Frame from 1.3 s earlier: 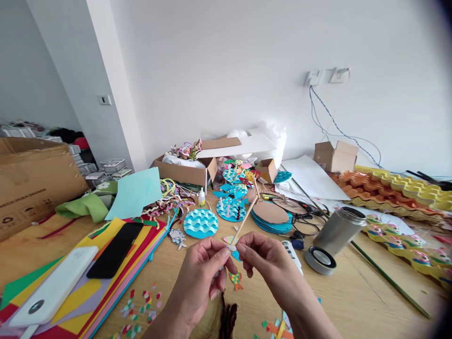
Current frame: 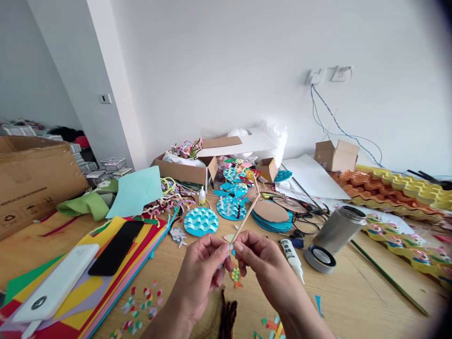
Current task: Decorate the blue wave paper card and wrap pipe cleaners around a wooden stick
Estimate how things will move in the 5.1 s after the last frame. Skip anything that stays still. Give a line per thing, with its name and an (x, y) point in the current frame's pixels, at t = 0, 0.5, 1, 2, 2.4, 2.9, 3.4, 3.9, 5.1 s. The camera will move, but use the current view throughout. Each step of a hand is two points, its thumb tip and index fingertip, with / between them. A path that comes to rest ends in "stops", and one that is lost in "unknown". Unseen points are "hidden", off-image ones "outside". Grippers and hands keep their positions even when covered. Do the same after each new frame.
thin wooden stick: (234, 240) (231, 240) (231, 244) (234, 244) (235, 243) (239, 244) (241, 245) (245, 242) (247, 243)
white pipe cleaner: (231, 248) (229, 247) (229, 248) (231, 249) (231, 250) (232, 255) (222, 280) (228, 273) (229, 278)
left hand: (232, 243)/(228, 253) (229, 242)/(227, 255) (228, 249)/(229, 263) (233, 245)/(230, 255) (233, 246)/(231, 258) (236, 247)/(232, 259) (239, 251)/(238, 266) (233, 243)/(250, 265) (238, 250)/(244, 278)
right hand: (236, 242)/(235, 252) (230, 240)/(232, 252) (230, 241)/(235, 257) (231, 244)/(236, 256) (236, 236)/(239, 258) (236, 238)/(243, 258) (235, 241)/(244, 261) (238, 239)/(249, 257) (244, 232)/(241, 250)

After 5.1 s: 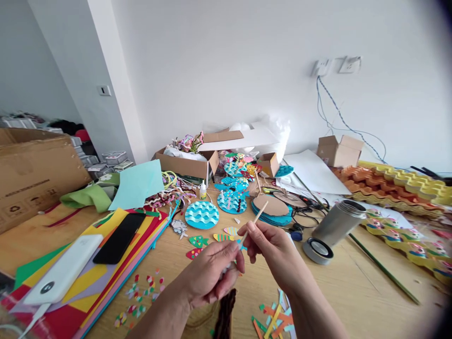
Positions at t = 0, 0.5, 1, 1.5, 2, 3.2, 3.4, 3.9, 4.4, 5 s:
thin wooden stick: (247, 234) (248, 236) (251, 238) (252, 240) (260, 242) (234, 250) (246, 258) (245, 261) stops
white pipe cleaner: (229, 266) hidden hidden hidden hidden (209, 237) (218, 230) (216, 228) (215, 228) (213, 231)
left hand: (239, 241)/(244, 267) (241, 245)/(242, 269) (244, 248)/(243, 273) (246, 249)/(246, 276) (250, 254)/(249, 283) (209, 215)/(209, 217) (217, 218)/(219, 218) (223, 225)/(225, 230) (214, 219)/(217, 222) (212, 219)/(211, 224)
right hand: (245, 223)/(242, 241) (247, 223)/(243, 240) (251, 220)/(248, 238) (253, 221)/(251, 239) (268, 217)/(266, 233) (213, 243)/(217, 255) (219, 235)/(225, 251) (222, 231)/(227, 252) (219, 236)/(225, 255) (218, 241)/(221, 255)

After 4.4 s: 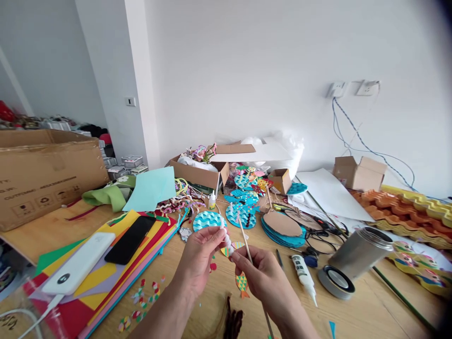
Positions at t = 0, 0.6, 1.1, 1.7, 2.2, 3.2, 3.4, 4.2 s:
thin wooden stick: (255, 276) (254, 278) (253, 279) (254, 276) (258, 271) (261, 265) stops
white pipe cleaner: (227, 240) (224, 243) (222, 245) (226, 242) (222, 245) (236, 225) (236, 226) (236, 231)
left hand: (227, 230)/(229, 234) (226, 230)/(223, 235) (224, 228)/(221, 234) (227, 230)/(229, 232) (226, 231)/(224, 238) (236, 241)/(238, 243) (237, 244)/(241, 245) (234, 247)/(240, 253)
right hand: (230, 249)/(236, 270) (229, 254)/(232, 269) (227, 261)/(232, 278) (230, 252)/(235, 272) (232, 248)/(231, 258) (239, 247)/(236, 248) (241, 247)/(237, 248) (244, 249)/(239, 253)

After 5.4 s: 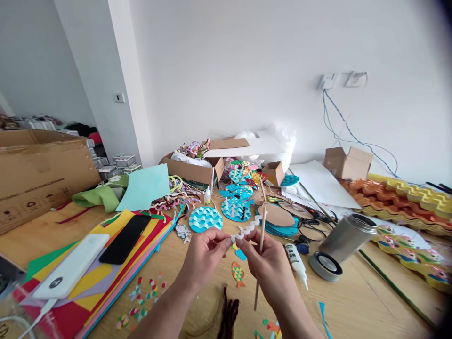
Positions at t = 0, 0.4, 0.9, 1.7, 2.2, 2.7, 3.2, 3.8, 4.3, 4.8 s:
thin wooden stick: (260, 256) (252, 260) (255, 258) (261, 258) (268, 256) (269, 254) (276, 252) (292, 247) (329, 252) (331, 252)
white pipe cleaner: (246, 230) (233, 238) (228, 230) (238, 230) (244, 233) (243, 240) (245, 249) (243, 249) (257, 280) (262, 282)
left hand: (234, 238)/(236, 245) (233, 238)/(232, 247) (224, 243)/(221, 247) (240, 243)/(239, 246) (243, 251)/(235, 256) (241, 256)/(236, 259) (245, 261)/(238, 263) (242, 263)/(235, 262) (244, 288)/(245, 289) (247, 304)/(240, 299)
right hand: (235, 238)/(242, 244) (233, 241)/(233, 252) (227, 240)/(227, 247) (233, 239)/(234, 246) (240, 236)/(238, 238) (240, 235)/(243, 241) (250, 231)/(250, 239) (261, 229)/(259, 223) (290, 226)/(284, 227) (290, 228)/(284, 231)

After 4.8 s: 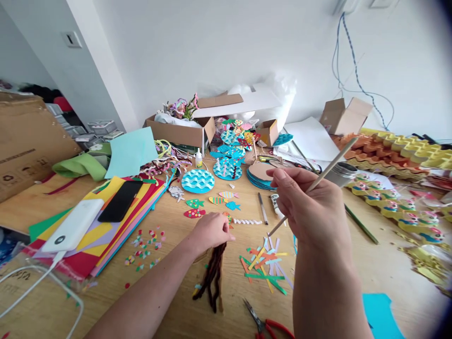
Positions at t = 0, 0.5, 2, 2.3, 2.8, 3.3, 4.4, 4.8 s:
thin wooden stick: (311, 187) (285, 196) (289, 197) (292, 182) (274, 184) (267, 176) (217, 230) (206, 207)
dark brown pipe cleaner: hidden (213, 245) (239, 190) (222, 159) (219, 155) (221, 157) (265, 181) (249, 188)
left hand: (234, 240)/(229, 237) (220, 237)/(215, 238) (221, 198)/(220, 203) (212, 176)/(210, 182) (215, 179)/(216, 179) (217, 180)/(217, 181) (239, 198)/(240, 201) (223, 185)/(222, 179)
right hand: (275, 171)/(269, 176) (251, 183)/(249, 191) (263, 176)/(269, 191) (318, 156)/(273, 169) (287, 164)/(257, 178) (263, 170)/(253, 177) (265, 170)/(265, 176) (242, 180)/(240, 187)

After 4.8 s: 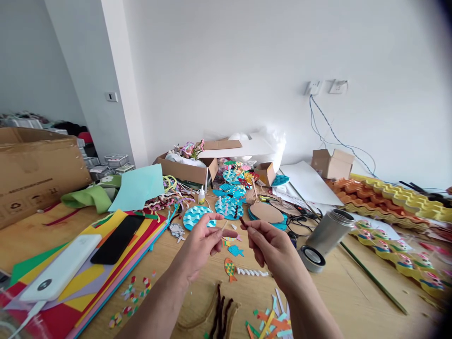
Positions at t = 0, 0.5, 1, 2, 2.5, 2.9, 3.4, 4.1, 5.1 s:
thin wooden stick: (210, 251) (210, 255) (210, 257) (209, 255) (208, 253) (202, 249) (200, 249) (206, 256) (210, 258)
dark brown pipe cleaner: (253, 234) (246, 240) (243, 242) (236, 233) stops
left hand: (228, 229)/(226, 221) (234, 237)/(238, 229) (235, 237)/(240, 230) (233, 234)/(235, 232) (232, 232)/(238, 231) (228, 236)/(240, 229) (226, 236)/(236, 226) (231, 231)/(235, 232) (235, 231)/(228, 238)
right hand: (245, 225)/(243, 232) (237, 230)/(235, 235) (237, 229)/(238, 240) (233, 230)/(236, 243) (234, 229)/(235, 240) (235, 226)/(238, 239) (234, 227)/(237, 238) (233, 229)/(235, 236) (232, 231)/(235, 243)

